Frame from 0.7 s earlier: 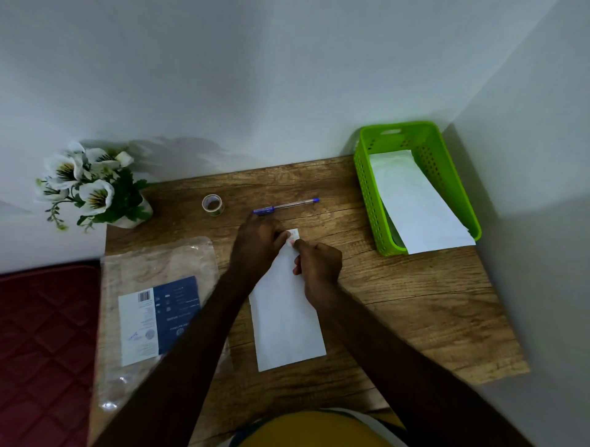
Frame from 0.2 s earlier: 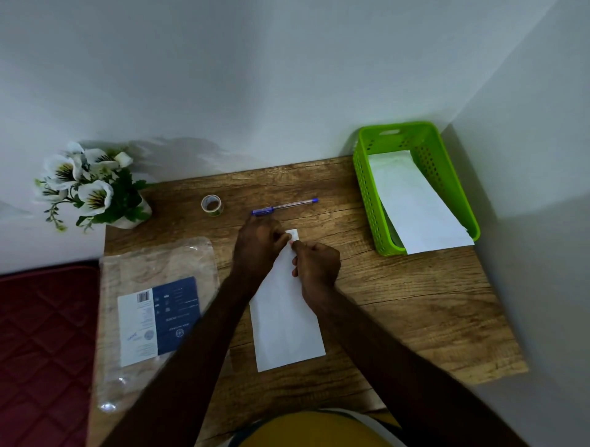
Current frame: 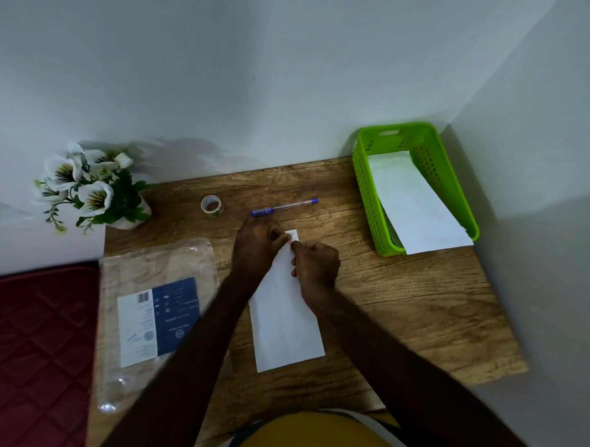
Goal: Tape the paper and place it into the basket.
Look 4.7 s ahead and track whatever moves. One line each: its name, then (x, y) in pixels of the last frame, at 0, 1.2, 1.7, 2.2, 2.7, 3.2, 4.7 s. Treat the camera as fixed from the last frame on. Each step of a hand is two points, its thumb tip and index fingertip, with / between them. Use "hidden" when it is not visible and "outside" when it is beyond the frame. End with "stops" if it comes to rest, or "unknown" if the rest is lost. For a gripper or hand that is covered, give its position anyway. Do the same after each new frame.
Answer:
white paper envelope with red mark: (283, 300) (283, 300) (283, 300) (283, 300) (284, 300) (284, 298) (285, 282)
left hand: (288, 234)/(284, 237) (280, 233)/(278, 231) (281, 233)/(277, 231) (259, 240)/(248, 229) (262, 243)/(247, 238) (257, 235)/(255, 232) (237, 216)/(247, 220)
right hand: (296, 241)/(295, 252) (284, 234)/(304, 244) (294, 246)/(303, 247) (302, 246)/(302, 247) (302, 245)/(302, 247) (290, 232)/(289, 237) (307, 295)/(302, 284)

